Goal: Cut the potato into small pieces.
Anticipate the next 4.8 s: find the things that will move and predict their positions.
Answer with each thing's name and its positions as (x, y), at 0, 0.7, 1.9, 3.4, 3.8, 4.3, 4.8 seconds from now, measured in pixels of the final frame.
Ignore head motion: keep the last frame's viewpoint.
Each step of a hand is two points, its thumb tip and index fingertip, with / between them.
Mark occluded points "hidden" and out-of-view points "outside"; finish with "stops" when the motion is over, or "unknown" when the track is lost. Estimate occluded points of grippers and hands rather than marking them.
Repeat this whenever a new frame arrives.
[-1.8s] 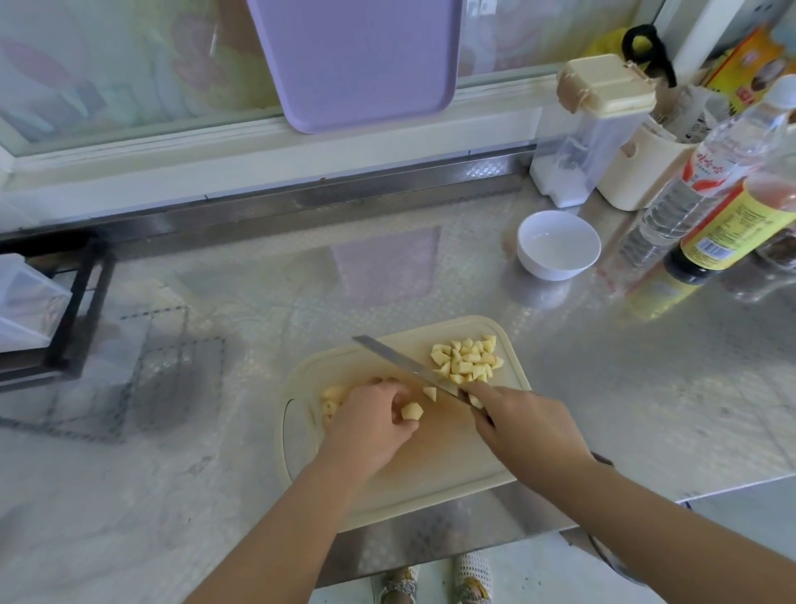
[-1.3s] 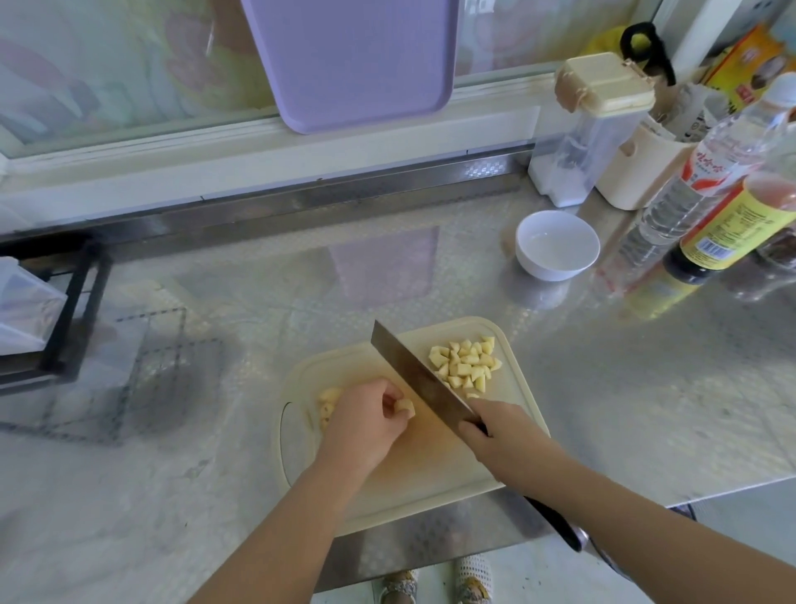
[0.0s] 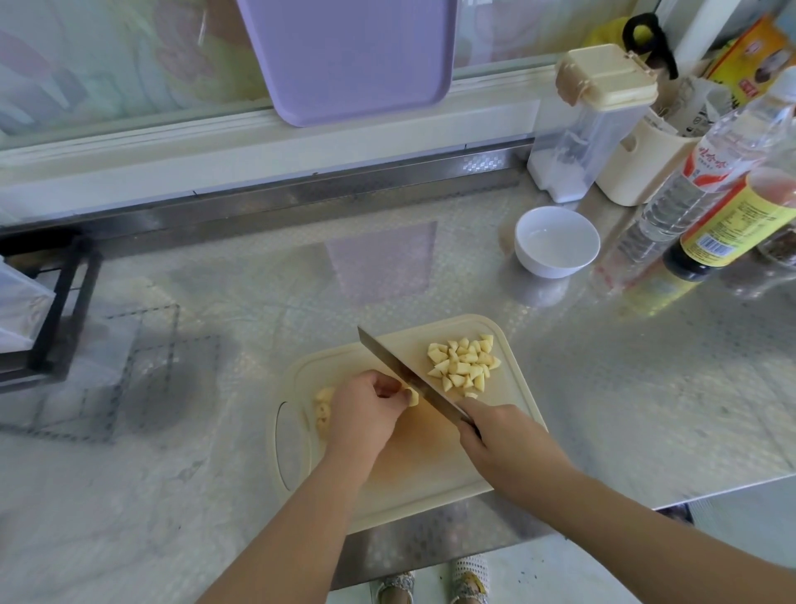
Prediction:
kitchen knife with black handle: (425, 389) (422, 388) (419, 396) (416, 396) (409, 395) (432, 379) (418, 397)
left hand: (409, 392)/(400, 387) (411, 396)/(402, 389) (412, 409)/(408, 407) (402, 404)/(398, 396) (404, 403)/(398, 399) (401, 399)/(407, 387) (410, 406)/(402, 400)

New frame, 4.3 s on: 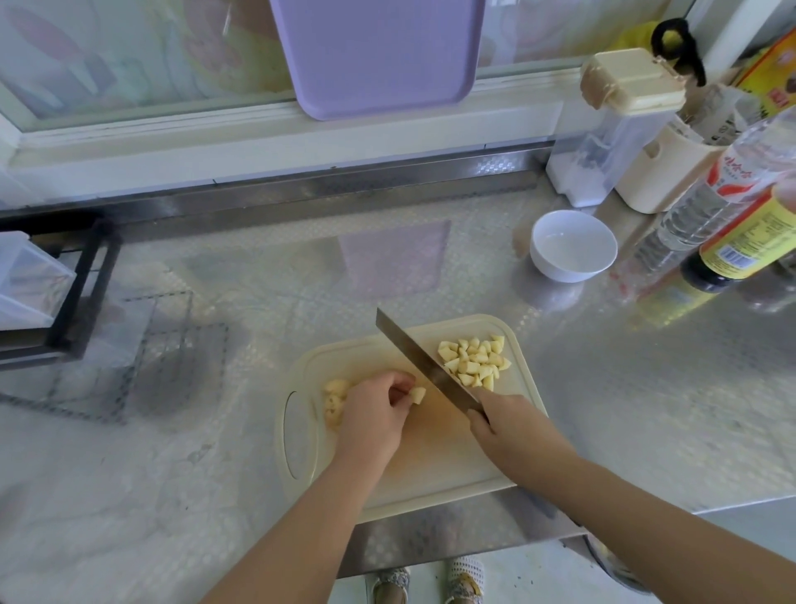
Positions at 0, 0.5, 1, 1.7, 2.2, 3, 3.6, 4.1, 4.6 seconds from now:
kitchen knife with black handle: (442, 377) (427, 394) (426, 395) (470, 356) (492, 386) (447, 363) (436, 372) (427, 385) (425, 386)
left hand: (409, 396)/(416, 384) (418, 403)/(411, 396) (418, 399)/(413, 397) (424, 380)/(424, 373) (487, 377)/(489, 369) (371, 311)/(388, 305) (361, 421)/(342, 400) (357, 419)/(334, 393) (351, 415)/(334, 392)
right hand: (469, 408)/(466, 419) (462, 426)/(460, 431) (460, 431)/(458, 433) (504, 387)/(493, 373) (521, 393)/(511, 386) (483, 401)/(476, 398) (457, 414)/(457, 426) (443, 423)/(446, 435) (441, 422)/(442, 430)

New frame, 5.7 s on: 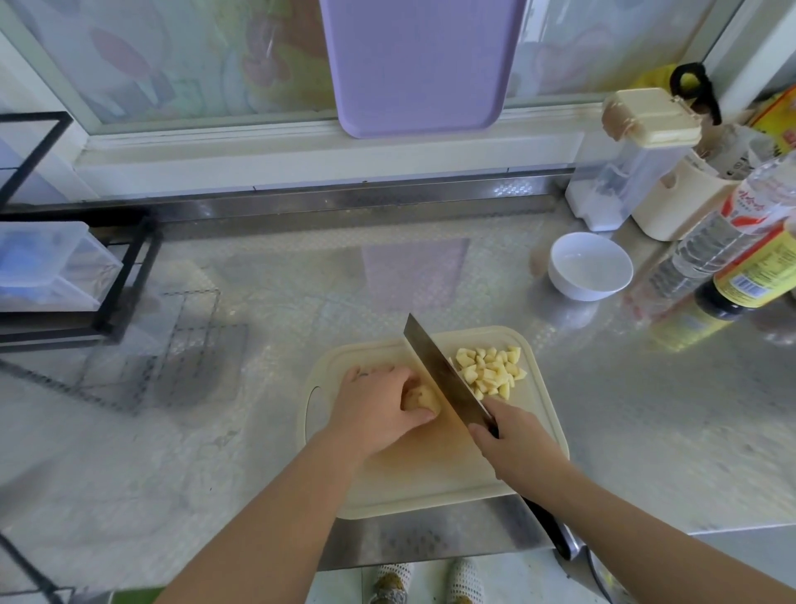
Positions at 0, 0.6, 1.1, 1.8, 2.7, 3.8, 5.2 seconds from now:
kitchen knife with black handle: (456, 390) (448, 390) (432, 387) (485, 400) (431, 385) (425, 382) (462, 380)
large peeled potato chunk: (420, 400) (421, 392) (418, 395) hidden (416, 395) (416, 395) (407, 430)
left hand: (436, 409)/(421, 379) (425, 401)/(418, 375) (424, 394)/(413, 388) (473, 360)/(472, 384) (422, 400)/(413, 391) (430, 406)/(410, 396) (411, 429)/(412, 413)
right hand: (472, 424)/(475, 435) (471, 427)/(472, 435) (464, 425)/(456, 416) (508, 424)/(495, 408) (460, 420)/(453, 422) (453, 425)/(449, 431) (482, 418)/(480, 431)

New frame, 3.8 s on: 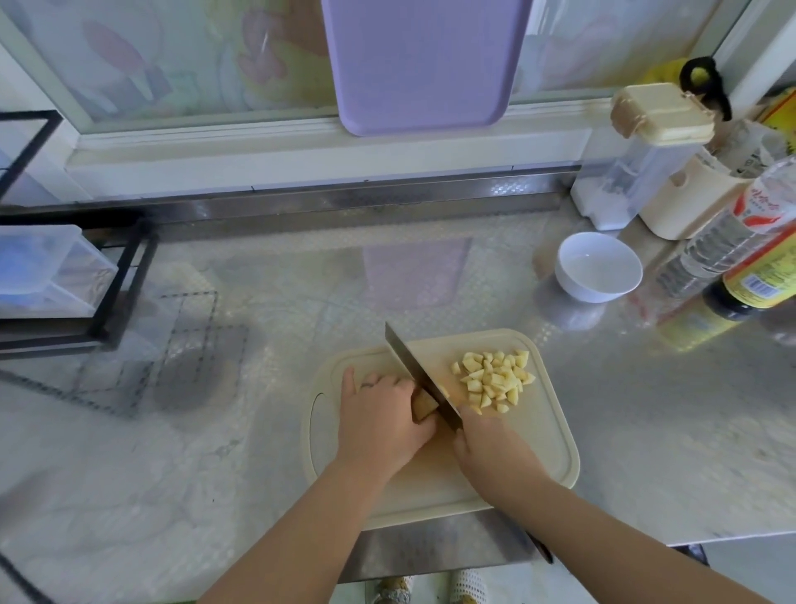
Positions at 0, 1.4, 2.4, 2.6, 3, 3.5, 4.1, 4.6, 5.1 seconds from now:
kitchen knife with black handle: (432, 387) (469, 386) (467, 375) (465, 380) (453, 388) (444, 389) (463, 384) (465, 386) (454, 392)
large peeled potato chunk: (424, 403) (414, 438) (433, 384) (432, 399) stops
left hand: (437, 413)/(417, 402) (418, 437)/(419, 419) (438, 390)/(427, 375) (435, 405)/(427, 390) (436, 403)/(421, 393) (435, 404)/(421, 394) (433, 404)/(424, 389) (438, 400)/(424, 396) (440, 399)/(425, 397)
right hand: (461, 431)/(456, 438) (491, 424)/(488, 437) (489, 410)/(493, 427) (490, 416)/(487, 428) (483, 422)/(483, 430) (480, 427)/(477, 430) (488, 416)/(484, 429) (490, 421)/(492, 440) (479, 428)/(477, 443)

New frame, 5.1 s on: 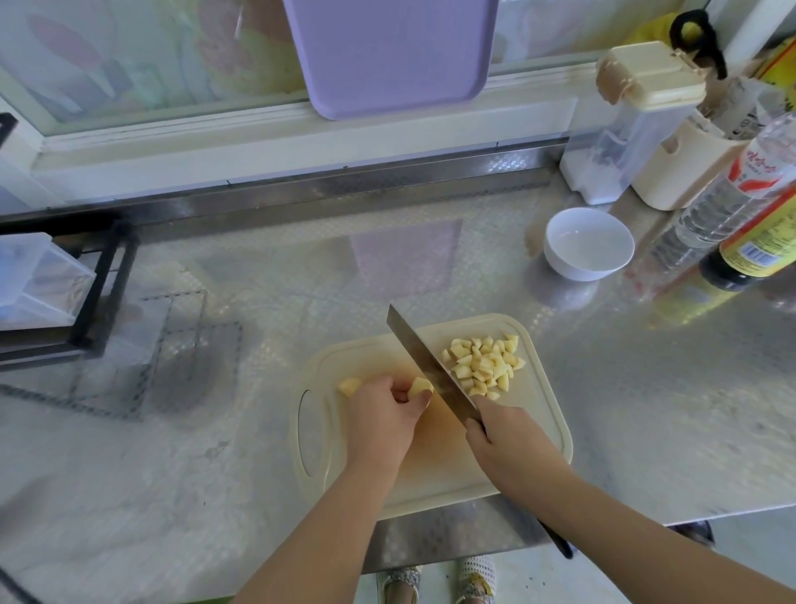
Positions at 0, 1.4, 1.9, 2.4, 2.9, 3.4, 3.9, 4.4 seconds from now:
left hand: (428, 389)/(414, 387) (422, 389)/(421, 382) (423, 388)/(421, 380) (430, 393)/(422, 370) (427, 403)/(421, 385) (423, 391)/(415, 387) (429, 393)/(420, 387) (413, 388)/(415, 382)

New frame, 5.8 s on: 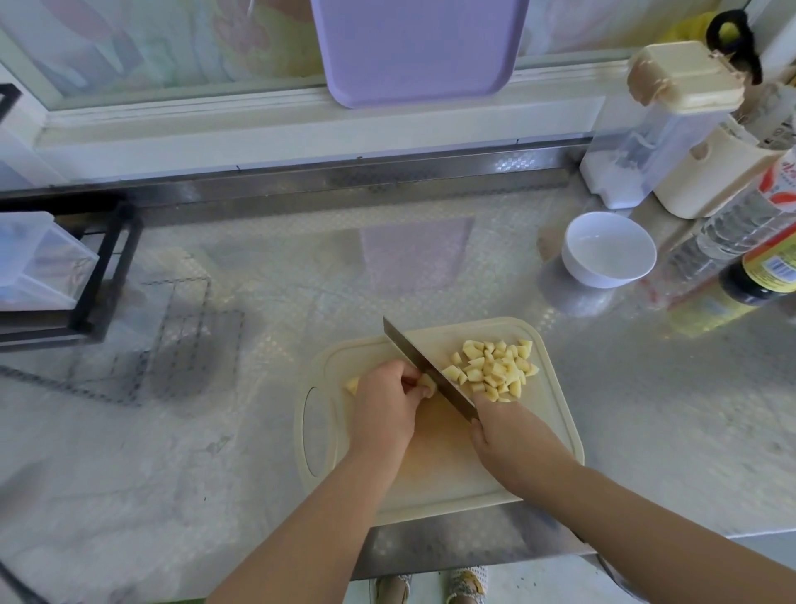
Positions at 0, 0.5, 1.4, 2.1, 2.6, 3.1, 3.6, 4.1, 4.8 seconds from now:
kitchen knife with black handle: (439, 380) (453, 378) (443, 389) (450, 384) (453, 384) (460, 388) (459, 398) (450, 396) (449, 395)
large peeled potato chunk: (427, 385) (429, 397) (433, 400) (429, 399) (438, 400) (444, 405) (444, 405) (442, 406) (437, 408)
left hand: (427, 386)/(423, 379) (432, 400)/(428, 394) (430, 399)/(428, 401) (424, 398)/(429, 393) (432, 400)/(433, 394) (440, 410)/(438, 403) (442, 411)/(436, 409) (439, 415)/(433, 415) (434, 410)/(434, 400)
right hand: (473, 415)/(473, 422) (480, 415)/(480, 432) (474, 429)/(473, 441) (479, 420)/(478, 434) (486, 423)/(482, 437) (491, 428)/(487, 440) (489, 437)/(484, 454) (480, 430)/(481, 444) (479, 432)/(479, 444)

